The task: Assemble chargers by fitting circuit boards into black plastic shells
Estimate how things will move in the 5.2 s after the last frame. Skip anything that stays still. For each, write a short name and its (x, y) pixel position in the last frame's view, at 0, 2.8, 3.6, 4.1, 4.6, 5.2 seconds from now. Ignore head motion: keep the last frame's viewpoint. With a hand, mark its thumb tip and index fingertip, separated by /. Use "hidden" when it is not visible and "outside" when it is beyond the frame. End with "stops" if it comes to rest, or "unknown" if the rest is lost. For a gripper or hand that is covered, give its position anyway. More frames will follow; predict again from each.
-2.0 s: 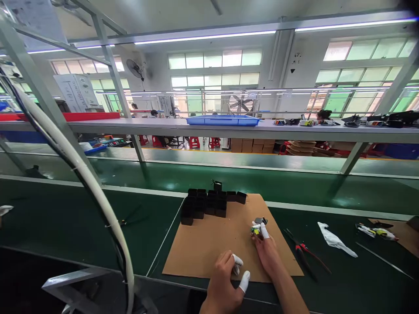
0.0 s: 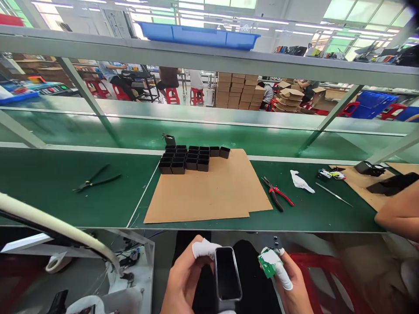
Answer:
black plastic charger shell: (227, 274) (215, 297) (218, 291) (224, 288) (223, 290) (219, 290)
green circuit board with black plug cap: (270, 261) (235, 302) (231, 292) (264, 310) (243, 292) (238, 291)
left hand: (228, 311)/(216, 258) (200, 292)/(205, 310) (218, 291)/(209, 300) (238, 286)/(215, 289) (237, 294)/(215, 296) (238, 294)/(217, 296)
right hand: (270, 263)/(267, 249) outside/(241, 283) outside/(236, 269) outside/(278, 277) outside/(247, 275) outside/(243, 276)

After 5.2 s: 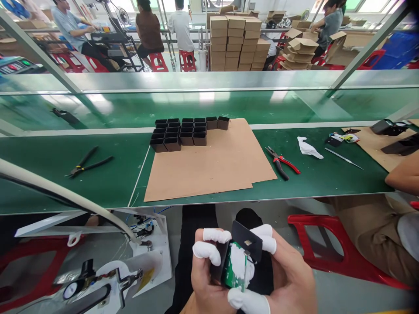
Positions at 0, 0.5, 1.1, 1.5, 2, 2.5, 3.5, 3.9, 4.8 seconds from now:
black plastic charger shell: (219, 263) (219, 264) (227, 261) (224, 266) (227, 242) (228, 240) (225, 248) (213, 251) (219, 264)
green circuit board with black plug cap: (239, 264) (236, 263) (227, 256) (225, 239) (242, 241) (243, 238) (227, 226) (227, 244) (234, 255)
left hand: (240, 264)/(218, 267) (235, 259)/(218, 267) (242, 261)/(216, 253) (225, 246)/(224, 230) (221, 250)/(217, 229) (226, 248)/(217, 230) (226, 246)/(214, 215) (225, 259)/(219, 235) (221, 263)/(230, 258)
right hand: (228, 291)/(245, 250) (224, 282)/(239, 248) (232, 288)/(240, 242) (241, 276)/(239, 243) (236, 260)/(238, 230) (240, 248)/(237, 225) (238, 263)/(238, 235) (248, 259)/(248, 247) (250, 252)/(256, 273)

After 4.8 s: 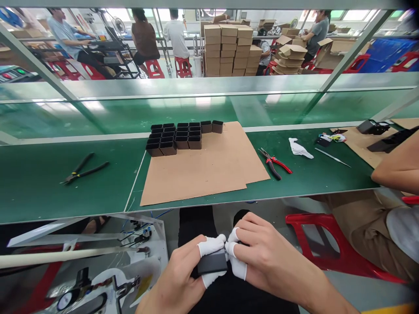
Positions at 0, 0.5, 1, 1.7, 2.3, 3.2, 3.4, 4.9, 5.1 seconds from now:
black plastic charger shell: (212, 263) (214, 257) (217, 260) (215, 263) (212, 266) (219, 270) (221, 274) (200, 177) (201, 177)
left hand: (215, 262)/(223, 256) (218, 257)/(230, 243) (212, 267)/(205, 257) unknown
right hand: (242, 250)/(247, 269) (245, 245)/(244, 258) (224, 283)/(229, 239) (226, 281)/(235, 241) (236, 261)/(241, 245) (241, 260)/(242, 272) (243, 264)/(245, 276) (213, 177)/(221, 176) (212, 177)/(220, 175)

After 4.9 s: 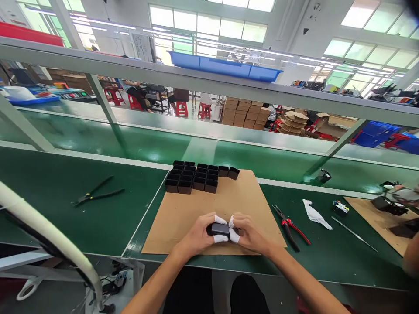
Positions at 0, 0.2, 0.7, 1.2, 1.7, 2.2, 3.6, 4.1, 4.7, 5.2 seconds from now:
black plastic charger shell: (219, 230) (220, 230) (215, 225) (217, 227) (220, 232) (222, 239) (224, 241) stops
green circuit board with black plug cap: hidden hidden (228, 221) (221, 213) (228, 222) (230, 233) (232, 236) stops
red and black long-nose pliers: (287, 224) (287, 224) (287, 224) (287, 221) (282, 236) (264, 261) (262, 255) (262, 254) (261, 246) (261, 246)
left hand: (229, 239)/(227, 230) (229, 238)/(227, 230) (225, 231)/(221, 222) (217, 228)/(219, 221) (229, 238)/(223, 229) (230, 245)/(226, 238) (227, 245)/(227, 242) (224, 246)/(226, 246) (227, 244)/(230, 243) (228, 246)/(225, 245)
right hand: (232, 233)/(242, 234) (231, 232)/(242, 233) (258, 217)/(254, 219) (289, 227)/(292, 232) (295, 238)/(283, 239) (267, 262)/(274, 275) (264, 258)/(275, 271) (263, 256)/(273, 267) (260, 249)/(261, 254) (258, 247)/(259, 254)

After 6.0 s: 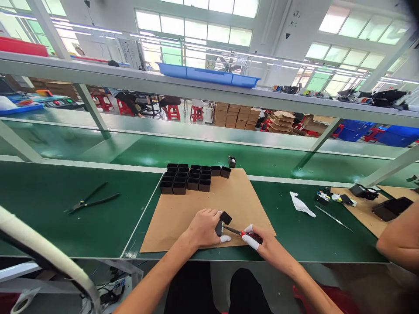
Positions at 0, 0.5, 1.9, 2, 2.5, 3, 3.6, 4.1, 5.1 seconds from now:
black plastic charger shell: (219, 228) (218, 233) (195, 218) (195, 218) (196, 216) (197, 224) (197, 219) stops
green circuit board with black plug cap: (224, 222) (223, 228) (229, 217) (229, 216) (229, 216) (229, 216) (231, 218) (227, 228) (193, 255)
red and black long-nose pliers: (245, 235) (245, 239) (254, 233) (261, 234) (291, 218) (294, 223) stops
left hand: (229, 239)/(223, 223) (232, 251)/(223, 229) (272, 313)/(264, 307) outside/(257, 311) (199, 223)/(197, 210) (190, 228)/(194, 219) (229, 224)/(235, 218) (231, 230)/(236, 216) (191, 256)/(191, 236)
right hand: (243, 236)/(246, 243) (243, 242)/(245, 247) (251, 237)/(263, 248) (259, 238)/(274, 251) (289, 220)/(295, 229) (264, 227)/(267, 227) (256, 226)/(255, 228) (255, 246)/(249, 233) (201, 282)/(198, 250)

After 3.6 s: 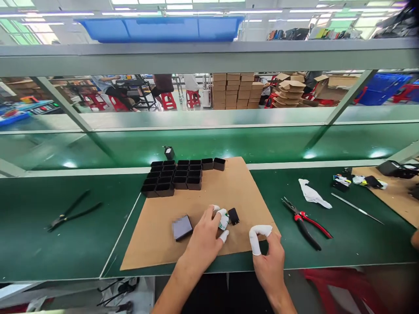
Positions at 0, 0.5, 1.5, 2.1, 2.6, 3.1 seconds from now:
black plastic charger shell: (182, 228) (182, 228) (182, 228) (182, 228) (182, 228) (171, 254)
green circuit board with black plug cap: (225, 220) (214, 240) (169, 283) (179, 286) (209, 239) (226, 232)
left hand: (220, 231)/(226, 223) (215, 248)/(220, 231) (159, 292)/(156, 270) (140, 295)/(175, 273) (176, 259)/(170, 234) (175, 274)/(173, 233)
right hand: (252, 233)/(251, 235) (244, 274)/(235, 258) outside/(163, 291) outside/(181, 267) (198, 254)/(202, 238) (215, 245)/(223, 226)

